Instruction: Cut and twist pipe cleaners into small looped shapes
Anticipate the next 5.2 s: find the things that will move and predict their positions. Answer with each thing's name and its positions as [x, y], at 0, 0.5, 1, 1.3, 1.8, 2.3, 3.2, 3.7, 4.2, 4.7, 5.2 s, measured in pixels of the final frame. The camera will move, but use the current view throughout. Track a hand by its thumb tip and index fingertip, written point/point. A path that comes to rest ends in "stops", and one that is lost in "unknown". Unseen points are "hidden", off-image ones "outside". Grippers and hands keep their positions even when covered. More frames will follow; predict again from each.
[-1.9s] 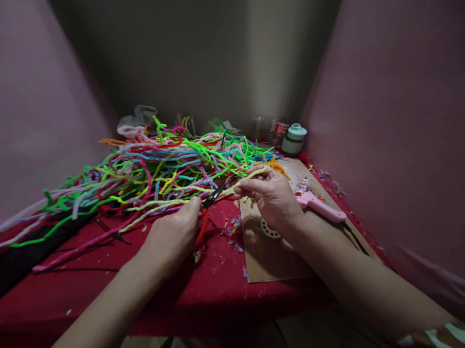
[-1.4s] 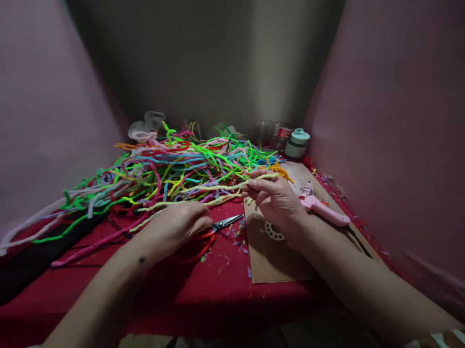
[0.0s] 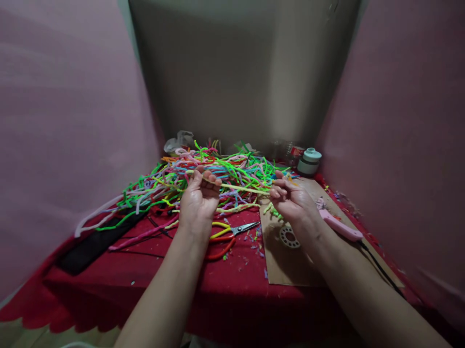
pale yellow pipe cleaner: [241, 189] [237, 190] [237, 189] [236, 180] [239, 183] [240, 192] [237, 184] [245, 179] [244, 177] [244, 181] [242, 178]
left hand: [200, 171]/[202, 171] [194, 167]/[197, 168] [190, 170]/[190, 171] [186, 173]/[185, 172] [195, 173]/[197, 172] [197, 171]/[207, 171] [225, 171]/[221, 175] [248, 175]/[247, 177] [237, 169]/[232, 170] [245, 177]/[242, 178] [254, 186]/[253, 184]
right hand: [281, 178]/[282, 175] [283, 166]/[281, 169] [288, 166]/[286, 168] [290, 164]/[286, 165] [256, 179]/[252, 178] [259, 180]/[258, 178] [260, 188]/[253, 184] [258, 168]/[253, 171] [262, 166]/[259, 169] [249, 183]/[253, 177] [243, 206]/[239, 192]

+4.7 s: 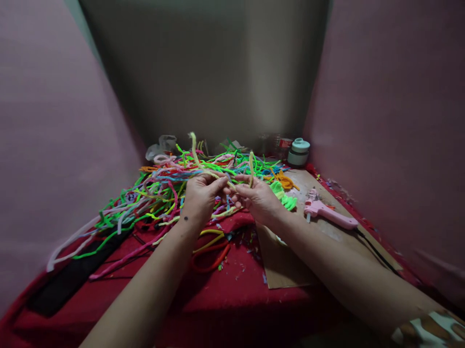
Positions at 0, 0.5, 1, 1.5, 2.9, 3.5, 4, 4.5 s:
pale yellow pipe cleaner: [230, 184] [228, 181] [223, 195] [222, 195] [225, 196] [227, 198] [232, 193] [233, 196]
left hand: [231, 179]/[228, 180] [241, 187]/[241, 185] [223, 178]/[224, 187] [221, 180]/[224, 187] [226, 187]/[222, 190] [231, 192]/[225, 193] [233, 195]/[234, 195] [227, 203]/[224, 208]
right hand: [235, 185]/[240, 178] [233, 210]/[227, 196] [228, 201]/[231, 208] [230, 198]/[223, 204] [226, 203]/[233, 209] [228, 199]/[226, 206] [233, 200]/[234, 203] [232, 205]/[233, 213]

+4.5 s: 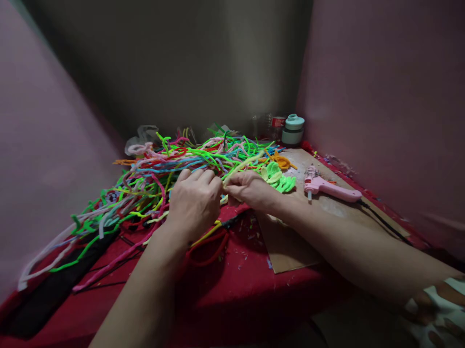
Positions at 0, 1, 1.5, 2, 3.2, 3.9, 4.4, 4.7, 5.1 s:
pale yellow pipe cleaner: [226, 181] [221, 179] [219, 180] [221, 199] [217, 192] [222, 186] [222, 185] [222, 179] [224, 177]
left hand: [219, 189]/[217, 195] [222, 182]/[221, 183] [218, 181]/[218, 178] [224, 191]/[227, 193] [215, 183]/[217, 186] [222, 188]/[220, 193] [226, 188]/[222, 187] [231, 183]/[221, 192] [228, 180]/[225, 182]
right hand: [226, 191]/[228, 199] [223, 185]/[224, 191] [224, 179]/[226, 185] [224, 187]/[227, 195] [220, 190]/[222, 194] [218, 194]/[227, 199] [223, 192]/[227, 197] [228, 188]/[232, 200] [227, 184]/[232, 191]

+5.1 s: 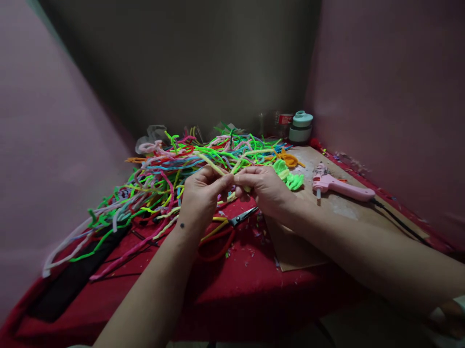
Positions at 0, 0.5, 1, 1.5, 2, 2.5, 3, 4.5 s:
pale yellow pipe cleaner: [231, 174] [230, 182] [226, 179] [223, 180] [223, 179] [227, 187] [229, 191] [231, 186]
left hand: [235, 177]/[231, 179] [233, 190]/[234, 190] [230, 185]/[224, 191] [224, 180]/[220, 187] [221, 179]/[217, 185] [226, 183]/[222, 191] [228, 180]/[223, 186] [231, 178]/[226, 184]
right hand: [234, 180]/[238, 187] [236, 189]/[239, 190] [231, 187]/[232, 196] [225, 181]/[229, 190] [226, 180]/[229, 189] [229, 181]/[226, 189] [230, 189]/[233, 198] [231, 192]/[231, 195]

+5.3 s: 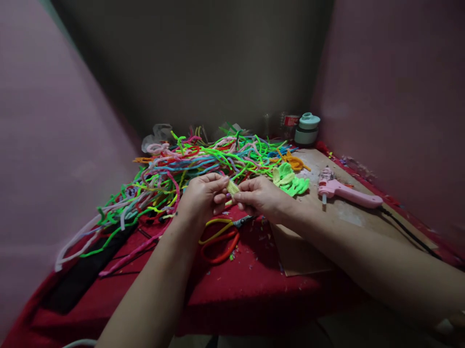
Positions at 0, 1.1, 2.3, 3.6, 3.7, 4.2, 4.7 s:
pale yellow pipe cleaner: [232, 188] [232, 196] [247, 177] [240, 183] [240, 183] [244, 175] [241, 177]
left hand: [234, 180]/[226, 184] [234, 181]/[224, 188] [243, 186]/[244, 183] [242, 195]/[238, 200] [242, 194]/[239, 199] [240, 179]/[235, 190] [244, 185]/[238, 185]

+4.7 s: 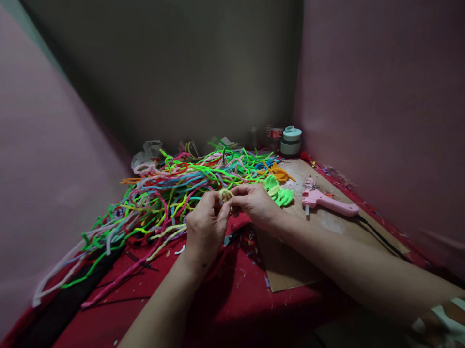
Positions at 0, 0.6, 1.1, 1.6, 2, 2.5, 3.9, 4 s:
left hand: [229, 203]/[224, 203] [235, 207]/[233, 209] [235, 207]/[228, 200] [227, 211]/[227, 214] [232, 222]/[229, 219] [230, 202]/[233, 204] [224, 205]/[221, 205] [223, 207]/[221, 204]
right hand: [229, 204]/[227, 202] [227, 201]/[229, 193] [231, 196]/[232, 193] [231, 193]/[235, 195] [234, 190]/[236, 190] [231, 193]/[236, 192] [226, 194]/[230, 196] [225, 196]/[228, 197]

